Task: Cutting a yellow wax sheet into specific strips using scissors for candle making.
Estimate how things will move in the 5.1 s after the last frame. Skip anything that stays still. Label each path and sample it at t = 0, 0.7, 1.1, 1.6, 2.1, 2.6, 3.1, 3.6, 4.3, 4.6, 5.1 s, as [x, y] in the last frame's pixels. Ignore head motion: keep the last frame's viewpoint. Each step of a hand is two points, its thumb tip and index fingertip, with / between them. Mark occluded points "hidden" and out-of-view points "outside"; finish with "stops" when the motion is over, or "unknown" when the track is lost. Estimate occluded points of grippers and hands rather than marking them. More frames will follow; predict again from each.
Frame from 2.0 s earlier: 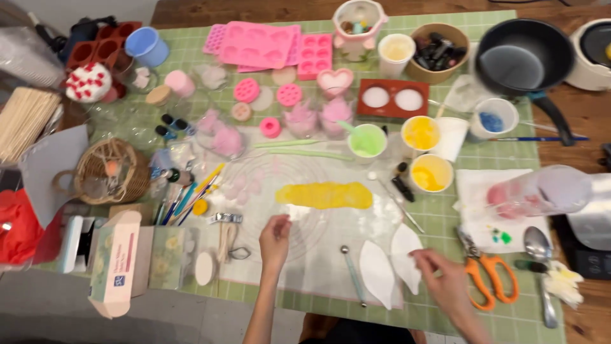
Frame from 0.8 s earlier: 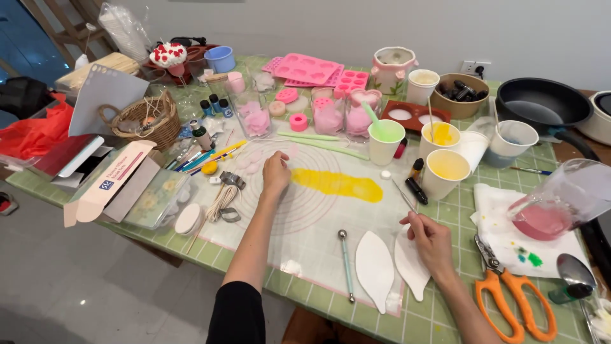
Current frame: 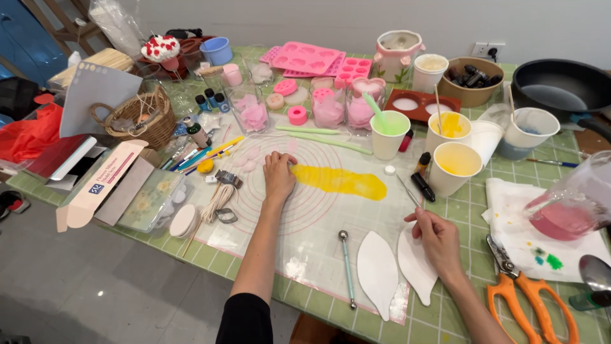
thin metal craft knife: [410, 194] [409, 194] [408, 194] [418, 200] [416, 209] [321, 214] [274, 196] [278, 192] [279, 194] [277, 193] [284, 193]
left hand: [288, 170]/[294, 163] [272, 166]/[274, 159] [279, 163]/[271, 153] [272, 165]/[273, 159] [315, 185]/[315, 177] [333, 201]/[337, 202] [270, 201]/[266, 203] [276, 204]/[274, 207] stops
right hand: [419, 212]/[407, 221] [414, 212]/[403, 222] [412, 212]/[401, 221] [425, 211]/[428, 205] [428, 211]/[432, 210] [346, 231]/[345, 219] [395, 223]/[391, 213] stops

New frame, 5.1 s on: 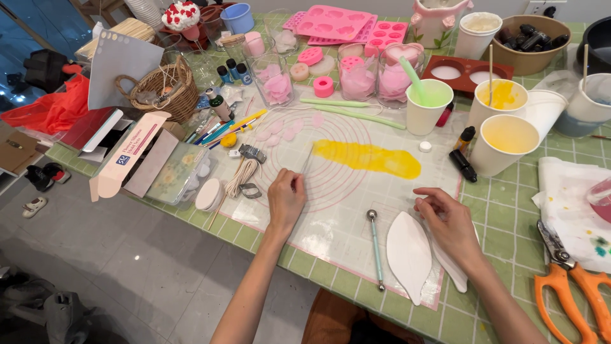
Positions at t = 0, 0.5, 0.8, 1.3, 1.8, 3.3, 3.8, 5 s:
yellow wax sheet: [367, 158] [367, 158] [366, 158] [383, 145] [385, 128] [354, 193] [352, 192] [357, 184]
teal ball-tip tool: [376, 249] [376, 249] [376, 249] [376, 249] [376, 249] [410, 231] [440, 185] [451, 177]
left hand: [299, 178]/[298, 180] [303, 156]/[299, 154] [312, 144]/[307, 148] [366, 105]/[362, 111] [351, 39]/[352, 48] [346, 158]/[331, 135] [345, 180]/[331, 152] [356, 201]/[333, 164]
right hand: [421, 204]/[416, 193] [419, 204]/[415, 194] [417, 204]/[413, 194] [432, 183]/[435, 166] [411, 170]/[399, 167] [401, 233]/[401, 221] [436, 189]/[437, 182] [485, 230]/[489, 224]

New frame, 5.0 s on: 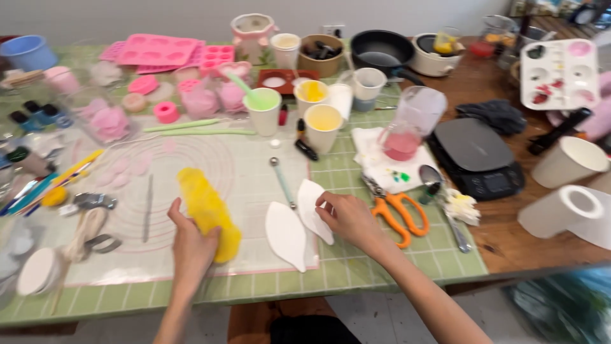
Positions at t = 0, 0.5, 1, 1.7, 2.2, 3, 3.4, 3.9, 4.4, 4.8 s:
yellow wax sheet: [207, 212] [218, 219] stops
small black scissors: hidden outside outside outside outside [579, 178] [558, 167] [550, 160] [553, 165] [567, 147]
white paper towel roll: [559, 212] [559, 212] [559, 212] [559, 212] [559, 212] [545, 222] [533, 186] [531, 193] [543, 201] [539, 202]
white paper towel piece: [598, 229] [598, 229] [598, 229] [598, 229] outside [550, 195] [523, 213] [490, 228] [385, 218] [375, 198]
left hand: [214, 229]/[178, 200] [304, 197]/[292, 180] [395, 224]/[395, 208] [510, 190]/[511, 180] [593, 219]/[587, 220] [524, 208]/[526, 209] [524, 226]/[493, 206] [501, 255]/[473, 207] [391, 203]/[384, 183] [361, 192]/[358, 181]
right hand: [319, 212]/[321, 207] [436, 201]/[430, 194] outside outside outside [554, 198]/[568, 186] [554, 177]/[570, 169] [545, 176]/[564, 167] [561, 183]/[560, 178] [550, 158]/[598, 144]

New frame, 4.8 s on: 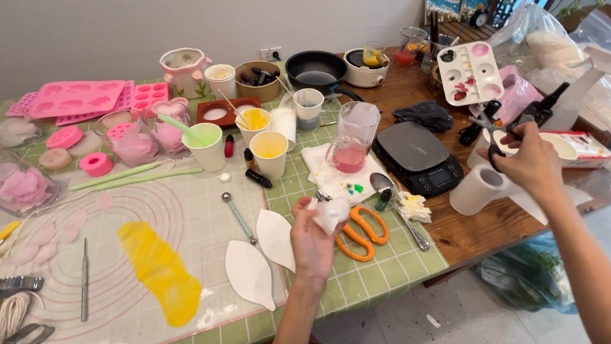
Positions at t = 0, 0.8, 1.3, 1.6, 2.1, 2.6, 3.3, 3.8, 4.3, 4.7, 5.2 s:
small black scissors: [493, 140] [303, 217] [352, 215] [335, 219] [318, 231] [314, 245] [322, 235] [318, 240] [327, 202] [318, 211] [335, 214]
white paper towel piece: [330, 214] [274, 222] [239, 202] [314, 209] [305, 217] [291, 216] [304, 223] [288, 212] [293, 210] [288, 208] [244, 206]
left hand: [316, 209]/[312, 198] [288, 214]/[253, 216] [236, 207]/[215, 198] [322, 217]/[310, 216] [309, 229]/[298, 224] [289, 218]/[265, 210] [310, 228]/[299, 206] [284, 216]/[261, 198] [293, 211]/[286, 198] [300, 212]/[269, 200] [255, 208]/[225, 202]
right hand: [482, 152]/[517, 135] [304, 238]/[323, 208] [360, 239]/[339, 246] [378, 220]/[334, 260] [347, 226]/[315, 267] [345, 254]/[322, 282] [355, 242]/[330, 268] [356, 248]/[334, 276] [321, 223]/[345, 201] [318, 234]/[342, 212] [327, 242]/[357, 212]

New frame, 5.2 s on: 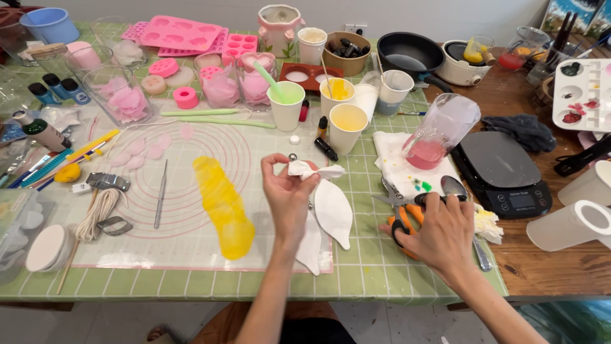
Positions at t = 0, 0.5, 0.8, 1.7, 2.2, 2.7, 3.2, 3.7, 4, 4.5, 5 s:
yellow wax sheet: [223, 206] [223, 206] [223, 206] [223, 206] [223, 206] [233, 194] [226, 190] [225, 187] [230, 193] [236, 194] [237, 190]
small black scissors: [398, 204] [401, 203] [420, 205] [349, 203] [307, 202] [285, 209] [261, 156] [263, 193] [269, 197] [306, 213] [274, 250]
white paper towel piece: [313, 171] [375, 193] [410, 206] [531, 226] hidden hidden hidden hidden hidden hidden hidden
left hand: [322, 175]/[294, 162] [362, 198]/[371, 190] [399, 223]/[409, 210] [495, 237]/[506, 228] [222, 234]/[216, 217] [199, 154]/[192, 147] [212, 146]/[202, 125] [201, 137]/[183, 125] [216, 213]/[201, 198] [240, 227]/[226, 211] [250, 228]/[233, 210]
right hand: [383, 229]/[424, 208] [393, 231]/[428, 212] [401, 238]/[432, 217] unknown

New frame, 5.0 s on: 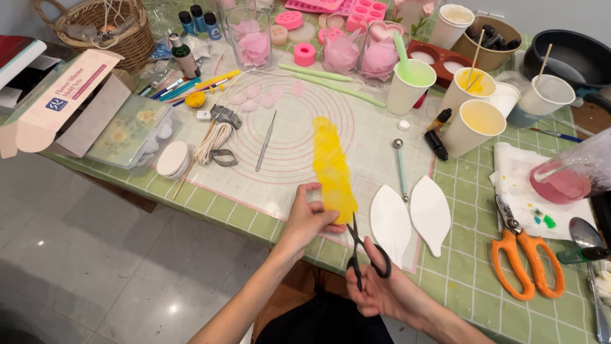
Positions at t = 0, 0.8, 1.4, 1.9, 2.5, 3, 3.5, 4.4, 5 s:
small black scissors: [358, 243] [350, 240] [350, 237] [366, 243] [351, 219] [349, 216] [348, 213] [347, 213] [344, 208]
left hand: [335, 211]/[321, 188] [337, 214]/[320, 187] [336, 213]/[320, 188] [333, 208]/[320, 188] [336, 209]/[319, 187] [336, 208]/[319, 186] [337, 209]/[320, 186] [324, 178]/[328, 193] [329, 188]/[335, 204]
right hand: [367, 243]/[356, 286] [356, 239]/[349, 277] [357, 234]/[352, 276] [380, 240]/[374, 290] [362, 211]/[357, 257] [357, 211]/[354, 251] [356, 207]/[353, 246] [353, 207]/[351, 243] [351, 200]/[350, 235]

